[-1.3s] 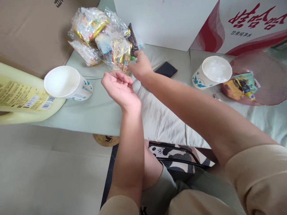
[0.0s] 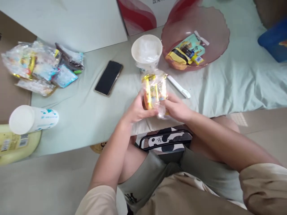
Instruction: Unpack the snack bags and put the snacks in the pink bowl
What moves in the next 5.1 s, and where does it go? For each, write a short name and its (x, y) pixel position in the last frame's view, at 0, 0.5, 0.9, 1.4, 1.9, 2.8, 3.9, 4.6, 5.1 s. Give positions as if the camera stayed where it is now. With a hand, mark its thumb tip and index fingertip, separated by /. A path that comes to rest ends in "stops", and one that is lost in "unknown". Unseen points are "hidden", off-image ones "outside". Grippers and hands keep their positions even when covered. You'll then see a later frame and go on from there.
bunch of yellow snack bars: (155, 91) (153, 83) (150, 88) (151, 88) (159, 99) (145, 87) (139, 85) (121, 83) (153, 90)
clear plastic wrap of the yellow bars: (155, 90) (153, 78) (150, 81) (152, 82) (164, 93) (145, 87) (140, 86) (122, 83) (157, 91)
white utility knife: (179, 87) (179, 87) (179, 87) (179, 87) (179, 87) (179, 87) (158, 95) (166, 92) (175, 86)
left hand: (159, 114)/(155, 89) (155, 91)/(147, 82) (156, 102)/(147, 85) (160, 103)/(148, 83) (163, 110)/(159, 93) (148, 87)/(147, 81) (148, 89)/(137, 80) (126, 85)/(115, 72) (152, 91)/(141, 82)
right hand: (156, 104)/(154, 101) (160, 105)/(160, 94) (159, 93)/(161, 96) (155, 94)/(162, 97) (167, 90)/(159, 81) (154, 99)/(142, 93) (161, 102)/(159, 103) (169, 99)/(168, 100) (176, 92)/(172, 84)

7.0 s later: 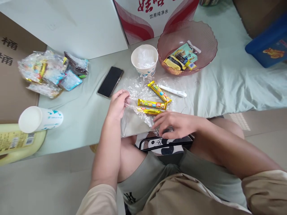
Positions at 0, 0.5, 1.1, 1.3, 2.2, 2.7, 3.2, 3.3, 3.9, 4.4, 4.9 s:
bunch of yellow snack bars: (153, 103) (154, 103) (151, 106) (147, 112) (195, 33) (189, 44) stops
clear plastic wrap of the yellow bars: (143, 105) (144, 102) (144, 103) (147, 101) (152, 106) (152, 106) (151, 107) (151, 104) (158, 98) (155, 98) (152, 98)
left hand: (130, 93)/(128, 95) (135, 91)/(130, 94) (132, 91)/(128, 94) (132, 91)/(129, 94) (133, 91)/(129, 94) (131, 92)/(128, 94) (126, 90)/(124, 91) (122, 89)/(119, 88) (138, 101)/(136, 101) (130, 89)/(127, 92) (131, 92)/(127, 88)
right hand: (161, 133)/(163, 138) (166, 95)/(163, 90) (158, 105)/(155, 100) (154, 115)/(152, 108) (186, 54)/(198, 43) (185, 63)/(184, 55) (169, 132)/(162, 131) (169, 125)/(164, 126) (180, 84)/(179, 89) (180, 91)/(182, 81) (174, 102)/(171, 85)

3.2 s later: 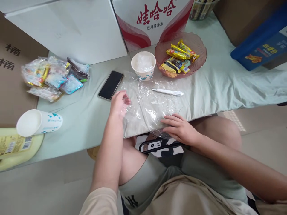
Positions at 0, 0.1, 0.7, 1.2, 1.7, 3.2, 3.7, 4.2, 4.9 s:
clear plastic wrap of the yellow bars: (150, 107) (150, 104) (157, 98) (154, 99) (151, 99) (152, 107) (156, 102) (158, 109) (156, 106)
left hand: (126, 92)/(125, 93) (123, 91)/(120, 90) (139, 102)/(136, 102) (130, 91)/(128, 94) (131, 94)/(128, 91) (141, 89)/(137, 92) (147, 95)/(148, 97) (147, 98)/(144, 100) (151, 106)/(148, 91)
right hand: (168, 131)/(162, 131) (169, 123)/(164, 125) (176, 85)/(176, 90) (177, 92)/(178, 82) (172, 102)/(168, 87) (157, 105)/(161, 104) (159, 98)/(161, 97) (169, 98)/(171, 101) (159, 102)/(161, 86)

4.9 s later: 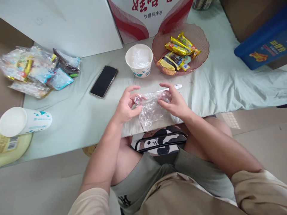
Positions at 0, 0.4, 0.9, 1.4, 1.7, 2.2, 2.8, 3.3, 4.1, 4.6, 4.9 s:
clear plastic wrap of the yellow bars: (151, 106) (152, 101) (152, 102) (153, 99) (159, 91) (154, 97) (121, 50) (140, 61) stops
left hand: (145, 107)/(143, 90) (144, 102)/(145, 99) (145, 101)/(143, 97) (142, 103)/(140, 93) (141, 94)/(137, 93) (156, 97)/(152, 100) (119, 59)/(118, 57) (134, 64)/(140, 62) (58, 61)/(62, 63) (77, 88)/(62, 71) (69, 82)/(61, 74)
right hand: (155, 102)/(158, 85) (164, 95)/(160, 90) (159, 98)/(158, 95) (159, 99)/(164, 91) (164, 91)/(171, 93) (159, 97)/(161, 94) (154, 97)/(152, 98) (154, 99)/(151, 101) (153, 106)/(152, 108) (152, 109)/(152, 111) (152, 109)/(151, 111)

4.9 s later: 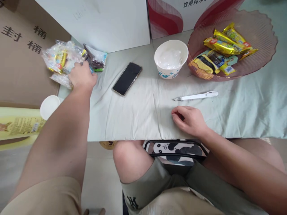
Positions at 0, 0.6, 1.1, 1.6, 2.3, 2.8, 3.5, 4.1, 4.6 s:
white utility knife: (196, 96) (196, 96) (196, 96) (196, 96) (196, 96) (192, 96) (179, 98) (196, 93) (200, 96)
blue snack packet bundle: (89, 70) (141, 94) (177, 94) (173, 106) (177, 99) (155, 88) (162, 89) (169, 102) (169, 106)
clear plastic wrap of the blue packets: (89, 70) (142, 93) (179, 95) (175, 107) (180, 99) (157, 87) (165, 88) (171, 101) (171, 105)
left hand: (95, 75)/(90, 67) (139, 80)/(129, 85) (171, 99)/(170, 91) (168, 101)/(173, 97) (172, 101)/(168, 90) (163, 99)/(147, 81) (173, 101)/(153, 80) (167, 102)/(160, 93) (164, 101)/(163, 103)
right hand: (175, 115)/(172, 116) (174, 119)/(170, 104) (177, 109)/(185, 93) (179, 111)/(181, 97) (184, 102)/(186, 98) (200, 98)/(195, 94) (180, 104)/(178, 108) (197, 97)/(197, 95) (186, 103)/(182, 99)

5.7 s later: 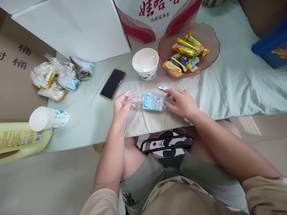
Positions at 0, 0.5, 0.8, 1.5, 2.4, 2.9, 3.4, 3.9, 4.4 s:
blue snack packet bundle: (153, 102) (154, 103) (154, 103) (157, 107) (169, 96) (179, 81) (192, 61) stops
clear plastic wrap of the blue packets: (141, 102) (138, 107) (142, 115) (149, 117) (151, 114) (154, 114) (154, 113) (149, 114) (154, 115)
left hand: (134, 97)/(132, 95) (110, 100)/(121, 105) (129, 103)/(125, 98) (145, 98)/(141, 103) (139, 98)/(136, 102) (138, 98)/(136, 101) (138, 96)/(137, 100) (136, 102)/(133, 97) (144, 117)/(143, 111)
right hand: (165, 101)/(163, 94) (162, 119)/(160, 119) (164, 120)/(164, 122) (162, 114)/(156, 103) (165, 103)/(165, 94) unknown

